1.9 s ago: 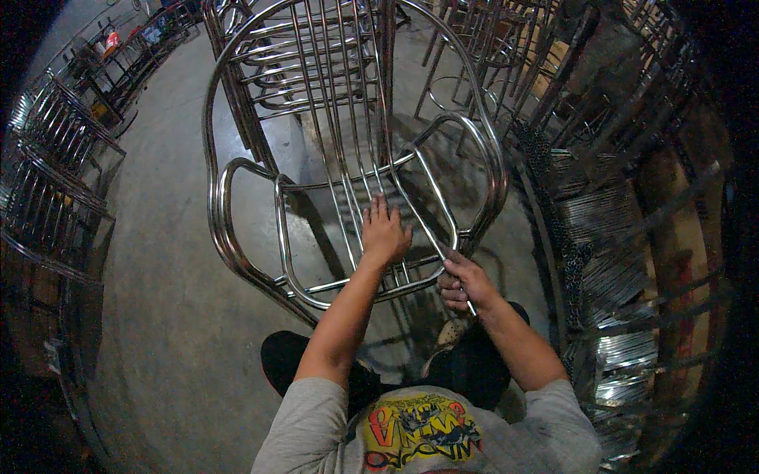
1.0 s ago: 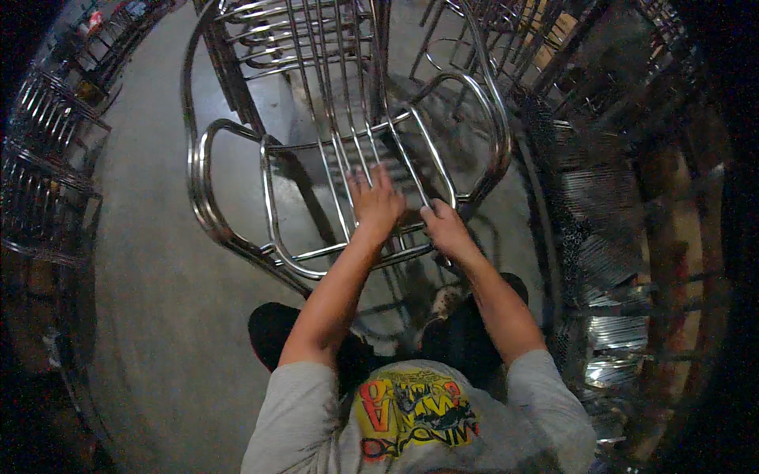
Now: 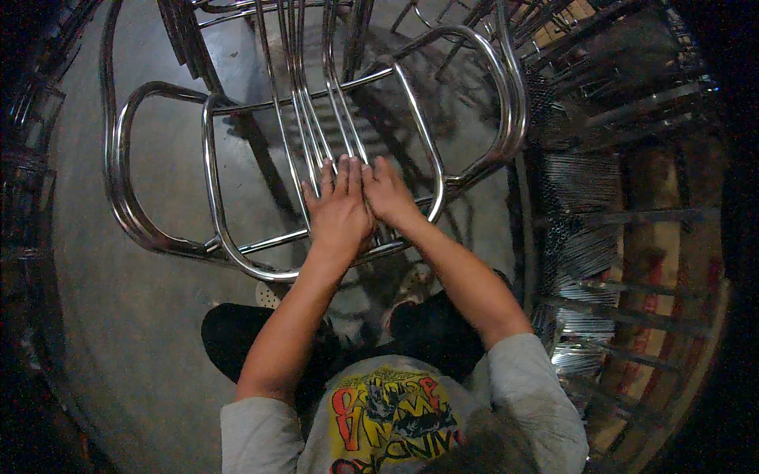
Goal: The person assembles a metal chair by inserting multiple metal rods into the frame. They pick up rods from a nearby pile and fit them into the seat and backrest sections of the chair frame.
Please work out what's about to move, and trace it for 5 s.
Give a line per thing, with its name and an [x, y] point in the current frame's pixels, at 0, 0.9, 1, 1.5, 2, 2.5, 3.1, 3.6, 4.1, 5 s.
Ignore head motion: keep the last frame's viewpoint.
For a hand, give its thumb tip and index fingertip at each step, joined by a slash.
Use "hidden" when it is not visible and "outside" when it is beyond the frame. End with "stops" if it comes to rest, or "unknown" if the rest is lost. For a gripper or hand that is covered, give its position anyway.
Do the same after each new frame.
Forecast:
bent chrome rod: hidden hidden hidden [618, 291] [692, 336] [247, 381] [258, 220] [260, 151] [292, 100] [267, 112]
left hand: [362, 193]/[351, 160] [356, 186]/[344, 155] [355, 185]/[343, 154] [352, 179]/[339, 148] [425, 178]/[406, 134] [317, 116]/[281, 97] [236, 102]/[218, 83] [245, 42]/[228, 19] [263, 70]/[243, 55] [300, 210]/[291, 206]
right hand: [364, 168]/[376, 162] [573, 258]/[579, 257] [551, 272]/[556, 265] [591, 292]/[591, 291] [576, 472]/[583, 452] outside/[490, 441] [445, 374]/[433, 339] [410, 278]/[391, 266] [368, 246]/[360, 227] [319, 224]/[318, 225]

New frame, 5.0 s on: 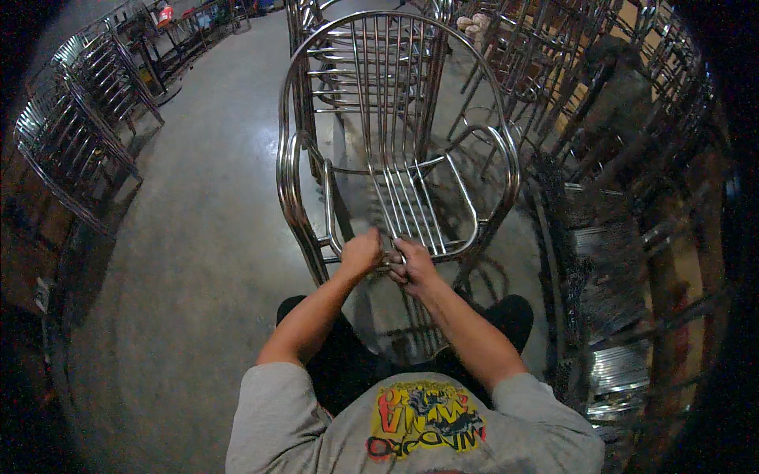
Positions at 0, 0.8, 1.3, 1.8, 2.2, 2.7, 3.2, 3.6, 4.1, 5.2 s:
bent chrome rod: [369, 169] [365, 174] [369, 169] [373, 171] [373, 167] [374, 173] [362, 203] [362, 168] stops
left hand: [379, 242]/[371, 241] [375, 223]/[372, 234] [376, 220]/[374, 227] [381, 224]/[377, 234] [386, 234]/[381, 240] [385, 244]/[377, 250] [373, 248]/[363, 249] [360, 232]/[359, 233] [359, 228]/[358, 230] [511, 235]/[516, 221]
right hand: [396, 239]/[394, 241] [406, 269]/[384, 275] [396, 270]/[383, 271] [397, 271]/[384, 271] [400, 278]/[378, 278] [401, 290]/[379, 296] [380, 277]/[365, 290] [535, 322]/[533, 315] [554, 401]/[559, 406] [536, 356]/[547, 336]

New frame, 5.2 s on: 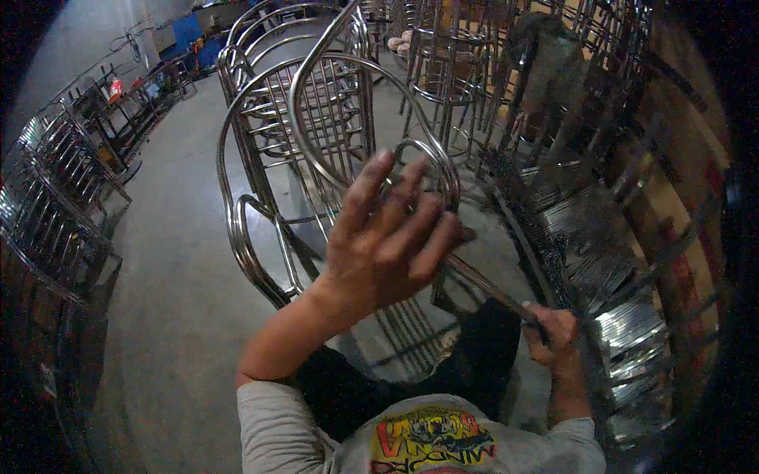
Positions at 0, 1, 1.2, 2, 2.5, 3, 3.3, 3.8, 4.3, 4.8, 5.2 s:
bent chrome rod: [311, 160] [342, 205] [369, 191] [375, 180] [376, 182] [372, 181] [363, 190] [357, 190] [355, 187] [374, 193] [374, 193]
left hand: [448, 228]/[443, 216] [348, 197]/[342, 200] [372, 182]/[365, 181] [371, 160]/[366, 161] [370, 167]/[358, 163] [383, 275]/[372, 255] [384, 274]/[375, 253] [384, 275]/[376, 254] [385, 277]/[377, 256] [369, 274]/[367, 256] [366, 267]/[363, 251]
right hand: [527, 327]/[530, 306] [444, 327]/[441, 333] [445, 306]/[441, 310] [432, 253]/[428, 257] [424, 254]/[422, 259] [410, 248]/[410, 251] [411, 244]/[421, 244] [396, 240]/[404, 234] [400, 245]/[410, 241] [548, 276]/[548, 278] [583, 373]/[591, 374]

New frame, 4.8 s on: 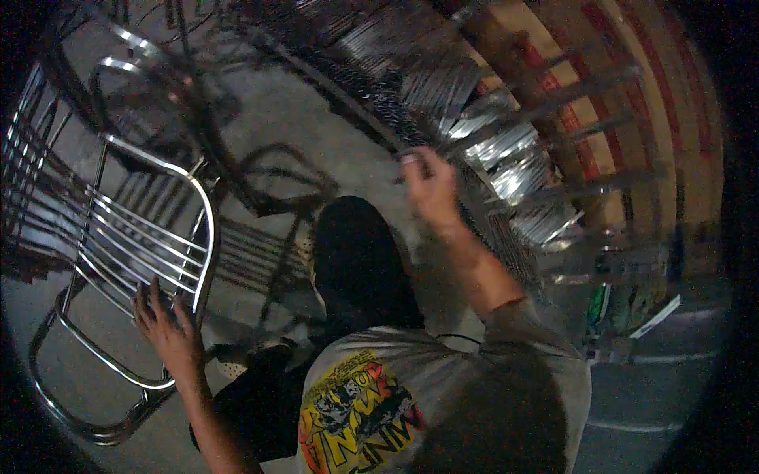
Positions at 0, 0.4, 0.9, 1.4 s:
bent chrome rod: hidden hidden [482, 164] [577, 153]
left hand: [173, 301]/[153, 280] [163, 289]/[145, 270] [164, 283]/[146, 266] [171, 291]/[113, 307]
right hand: [409, 162]/[408, 160] [469, 211]/[476, 208] [479, 205]/[482, 207] [523, 218]/[522, 214]

